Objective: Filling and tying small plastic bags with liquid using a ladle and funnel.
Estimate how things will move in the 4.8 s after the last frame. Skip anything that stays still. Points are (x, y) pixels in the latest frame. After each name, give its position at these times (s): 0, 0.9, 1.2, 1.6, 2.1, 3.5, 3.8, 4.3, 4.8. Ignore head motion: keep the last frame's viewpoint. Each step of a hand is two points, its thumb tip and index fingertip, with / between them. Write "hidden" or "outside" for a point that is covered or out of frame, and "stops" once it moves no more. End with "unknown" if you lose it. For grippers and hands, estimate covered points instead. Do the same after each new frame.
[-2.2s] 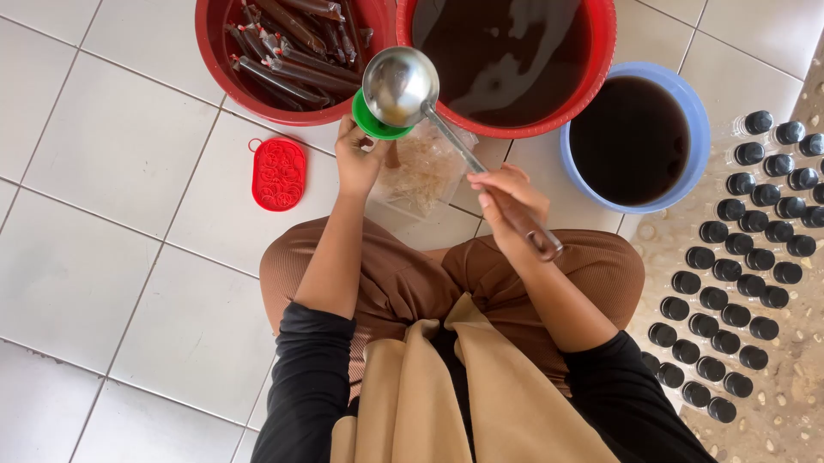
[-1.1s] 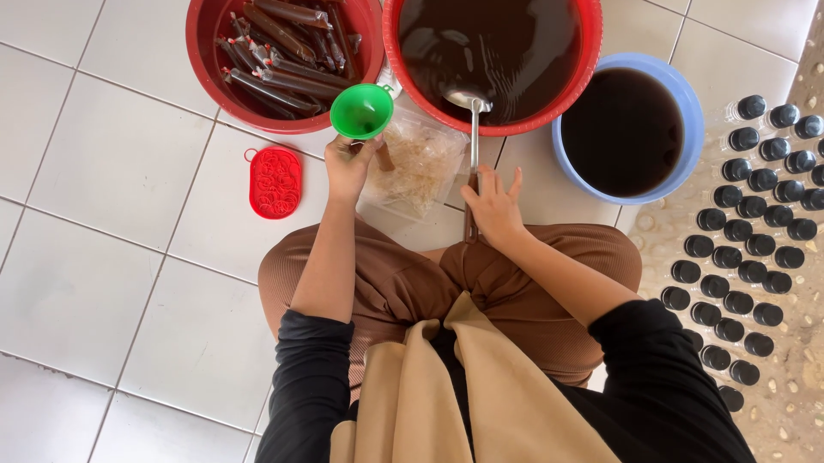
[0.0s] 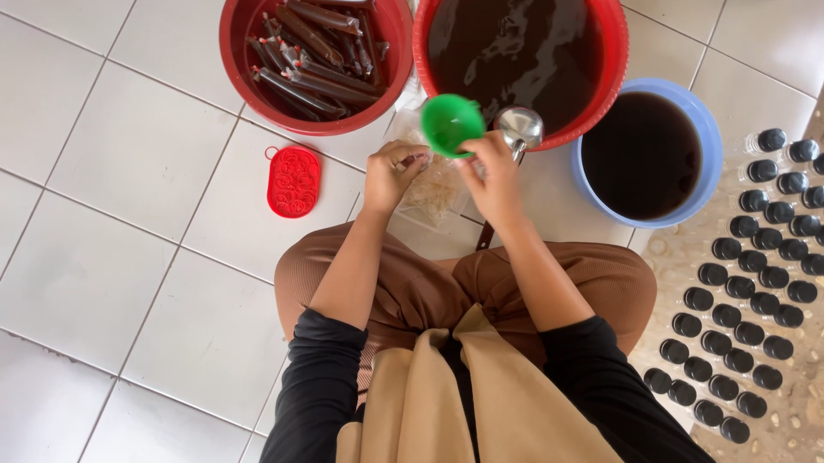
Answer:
green plastic funnel: (452, 126) (435, 199) stops
plastic tube bag of brown liquid: (412, 167) (406, 142) (413, 135) (415, 135) (448, 177) (595, 135) (591, 133) (596, 149) (537, 235)
red rubber band: hidden hidden hidden (331, 195) hidden hidden hidden hidden (551, 198)
left hand: (429, 159)/(430, 157) (413, 143)/(412, 138) (420, 138)/(416, 136) (426, 136)/(421, 134) (455, 165)/(458, 162) (589, 85)/(617, 100) (581, 78)/(614, 96) (600, 131)/(609, 114) (537, 220)/(540, 214)
right hand: (459, 156)/(460, 150) (317, 191)/(309, 183) (313, 185)/(312, 181) (331, 200)/(327, 195) (453, 178)/(462, 157) (602, 97)/(605, 93) (597, 90)/(599, 88) (619, 126)/(620, 124) (548, 204)/(552, 199)

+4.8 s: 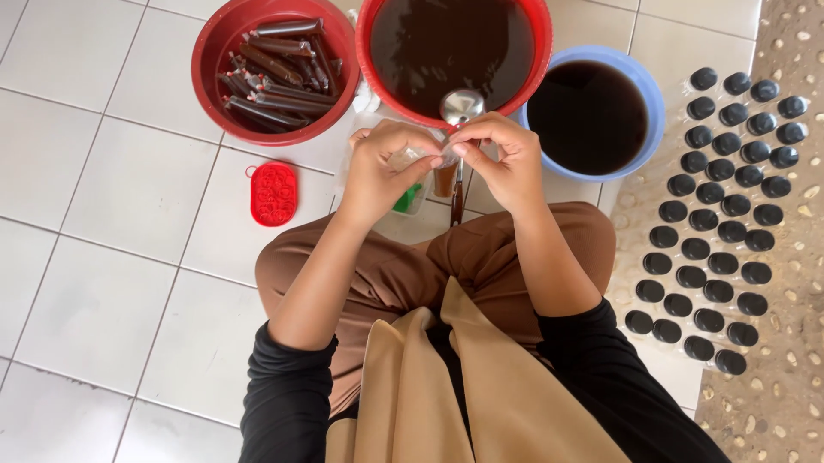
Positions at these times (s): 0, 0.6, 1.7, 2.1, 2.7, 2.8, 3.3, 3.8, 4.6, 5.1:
plastic tube bag of brown liquid: (445, 174) (396, 197) (402, 209) (396, 157) (400, 199) (413, 113) (468, 110) (504, 128) (422, 226) (392, 281)
red rubber band: (449, 139) (414, 157) (426, 175) (454, 182) (449, 167) (465, 170) (464, 182) (420, 184) (426, 215) (407, 210)
left hand: (443, 161)/(440, 153) (407, 186)/(399, 170) (405, 191)/(399, 190) (400, 158)/(390, 152) (429, 163)/(426, 158) (448, 154)/(445, 147) (461, 171)/(456, 162) (422, 162)/(420, 157) (422, 234)/(415, 232) (421, 230)/(414, 225)
right hand: (449, 145)/(451, 140) (423, 168)/(409, 164) (462, 163)/(464, 156) (539, 192)/(515, 182) (475, 177)/(479, 177) (489, 214)/(501, 211) (492, 240)/(497, 228) (415, 238)/(420, 231) (424, 167)/(436, 129) (417, 240)/(439, 161)

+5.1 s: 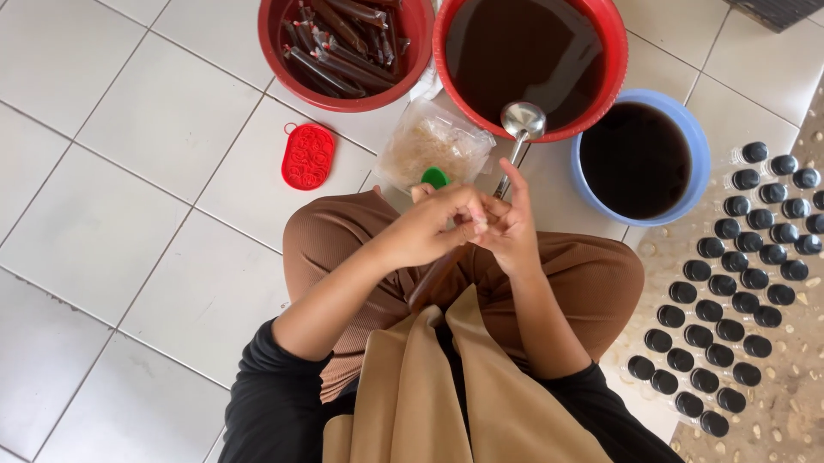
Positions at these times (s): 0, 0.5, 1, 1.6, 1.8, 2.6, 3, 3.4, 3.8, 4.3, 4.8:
plastic tube bag of brown liquid: (438, 273) (437, 248) (453, 221) (458, 223) (453, 226) (458, 200) (448, 196) (450, 204) (463, 221) (463, 219) (459, 206)
red rubber band: (470, 206) (455, 195) hidden hidden hidden (456, 183) (458, 188) (459, 193) (467, 205) (475, 203) (482, 200)
left hand: (487, 230)/(481, 223) (470, 188)/(459, 184) (461, 194)/(457, 196) (452, 200)/(448, 205) (436, 223)/(424, 215) (424, 162)/(454, 150) (450, 174)/(454, 152) (461, 197)/(464, 179) (477, 218)/(467, 208) (474, 237)/(460, 231) (472, 206)/(464, 204)
right hand: (469, 238)/(507, 165) (442, 211)/(493, 141) (445, 201)/(481, 125) (458, 213)/(466, 201) (451, 220)/(448, 220) (469, 180)/(463, 182) (455, 189)/(448, 191) (459, 196)/(464, 183) (470, 202)/(475, 203) (469, 214)/(456, 210) (501, 203)/(497, 201)

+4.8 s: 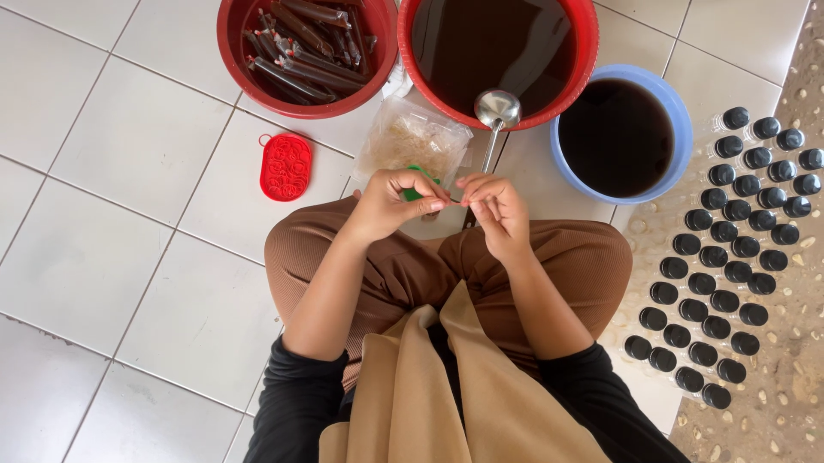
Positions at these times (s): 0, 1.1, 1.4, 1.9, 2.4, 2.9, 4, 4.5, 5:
plastic tube bag of brown liquid: (433, 210) (460, 214) (462, 214) (451, 229) (439, 249) (448, 215) (451, 235) (451, 234) (439, 211)
red rubber band: (455, 202) (459, 203) (452, 199) (450, 213) (446, 223) (452, 206) (434, 211) (425, 224) (416, 179)
left hand: (446, 209)/(437, 208) (471, 217)/(454, 197) (460, 212)/(426, 198) (443, 214)/(464, 198) (430, 229)/(416, 230) (427, 195)/(450, 195) (444, 208)/(445, 184) (435, 222)/(424, 221) (428, 207)/(431, 179)
right hand: (473, 202)/(470, 202) (467, 187)/(500, 143) (465, 194)/(507, 138) (449, 221)/(521, 129) (444, 232)/(484, 138) (452, 212)/(493, 179) (447, 236)/(436, 239) (443, 246)/(444, 243) (426, 221)/(429, 222)

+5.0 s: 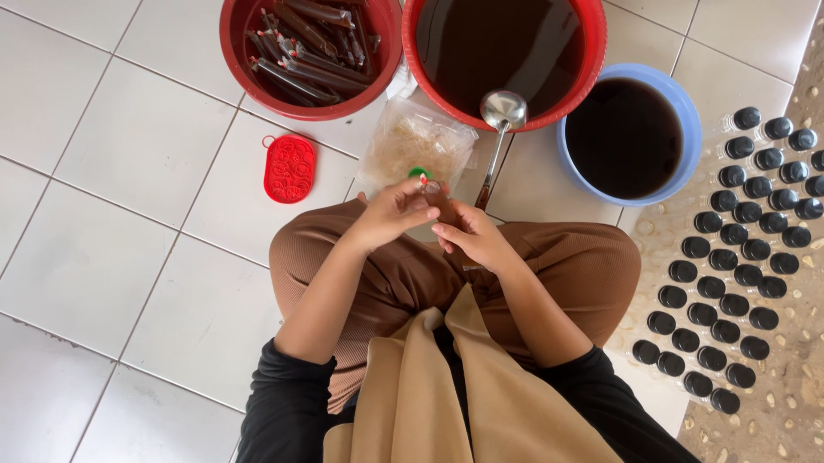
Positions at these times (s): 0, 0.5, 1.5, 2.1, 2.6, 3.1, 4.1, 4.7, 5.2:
green plastic funnel: (420, 179) (420, 179) (420, 179) (420, 179) (420, 179) (420, 179) (427, 157) (450, 115) (450, 120)
plastic tube bag of brown liquid: (445, 215) (407, 160) (303, 29) stops
red rubber band: (424, 183) (383, 136) (274, 51) stops
empty clear plastic tube bag: hidden hidden hidden hidden hidden (417, 150) (388, 129) (412, 145) (415, 146)
left hand: (437, 213)/(440, 185) (388, 164)/(362, 150) (398, 182)/(391, 167) (400, 188)/(409, 178) (400, 168)/(408, 156) (410, 164)/(407, 138) (396, 128)/(380, 111) (420, 148)/(411, 127) (421, 151)/(415, 131)
right hand: (434, 227)/(437, 228) (402, 178)/(400, 161) (494, 171)/(492, 141) (443, 174)/(441, 177) (438, 168)/(432, 169) (435, 166)/(431, 146) (447, 175)/(444, 168) (464, 137)/(466, 129) (465, 140)/(468, 133)

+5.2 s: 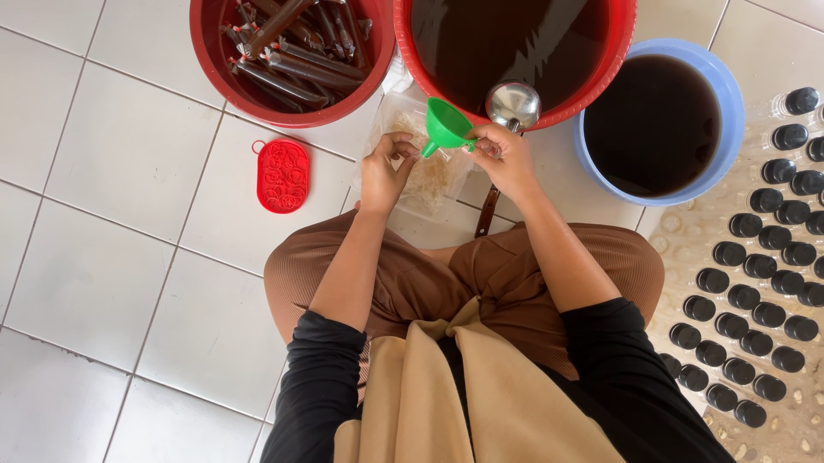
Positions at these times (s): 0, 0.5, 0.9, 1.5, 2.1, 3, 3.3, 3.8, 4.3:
steel ladle with brown handle: (501, 161) (501, 161) (501, 161) (501, 161) (501, 161) (500, 156) (497, 139) (530, 95) (499, 89)
green plastic funnel: (447, 127) (449, 131) (452, 127) (442, 127) (429, 140) (385, 124) (368, 117) (379, 101) (386, 71)
empty clear plastic tube bag: (409, 156) (414, 159) (418, 157) (423, 162) (411, 172) (379, 166) (366, 165) (377, 156) (382, 118)
left hand: (417, 160)/(409, 140) (418, 161)/(418, 151) (421, 158)/(422, 153) (431, 161)/(426, 147) (421, 149)/(415, 148) (400, 148)/(385, 146) (394, 147)/(379, 144) (399, 128)/(382, 125) (404, 96)/(390, 93)
right hand: (465, 149)/(467, 140) (465, 150)/(467, 140) (467, 150)/(471, 139) (460, 148)/(460, 142) (433, 170)/(438, 163) (468, 211)/(473, 200) (482, 172)/(472, 157) (538, 114)/(535, 89) (498, 99)/(498, 91)

